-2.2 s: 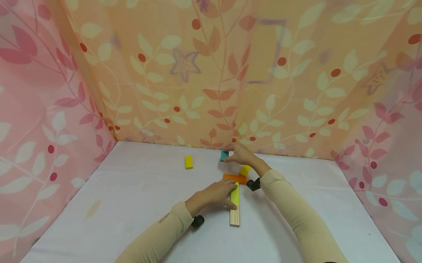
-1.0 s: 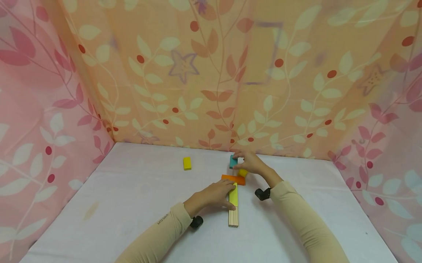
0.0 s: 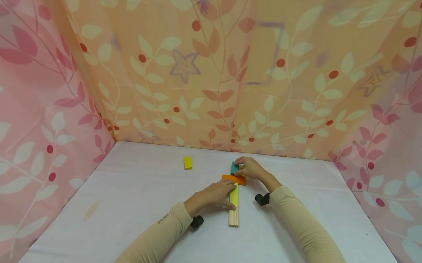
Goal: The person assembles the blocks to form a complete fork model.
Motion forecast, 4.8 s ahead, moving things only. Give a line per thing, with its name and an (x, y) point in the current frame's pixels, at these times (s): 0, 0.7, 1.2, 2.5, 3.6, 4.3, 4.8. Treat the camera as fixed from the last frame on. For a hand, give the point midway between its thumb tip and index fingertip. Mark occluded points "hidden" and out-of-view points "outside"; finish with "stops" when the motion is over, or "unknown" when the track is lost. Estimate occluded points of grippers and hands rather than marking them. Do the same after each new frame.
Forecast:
left hand: (236, 200) (236, 200) (236, 199) (236, 200) (236, 202) (225, 193) (206, 175)
right hand: (233, 171) (233, 172) (233, 171) (233, 172) (234, 178) (233, 192) (231, 200)

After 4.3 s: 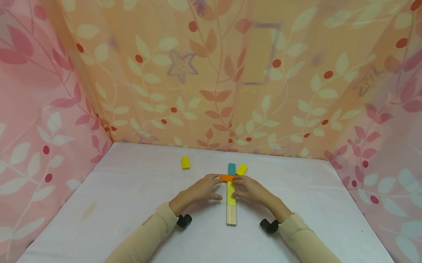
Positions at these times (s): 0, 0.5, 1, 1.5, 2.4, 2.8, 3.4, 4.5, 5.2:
short yellow block: (185, 163) (185, 163) (185, 163) (185, 162) (186, 162) (186, 163) (187, 163) (203, 162) (216, 163)
left hand: (222, 192) (204, 174) (188, 165) (183, 164) (185, 164) (185, 163) (186, 164) (204, 164) (216, 165)
right hand: (231, 191) (229, 200) stops

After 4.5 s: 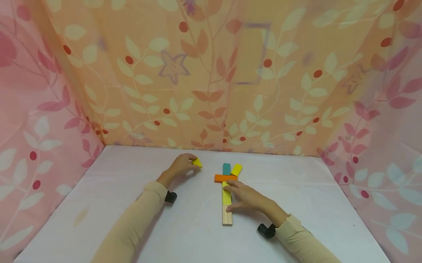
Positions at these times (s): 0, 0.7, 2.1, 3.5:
short yellow block: (197, 163) (210, 164) (218, 169) (218, 169)
left hand: (198, 165) (211, 165) (219, 170) (218, 170)

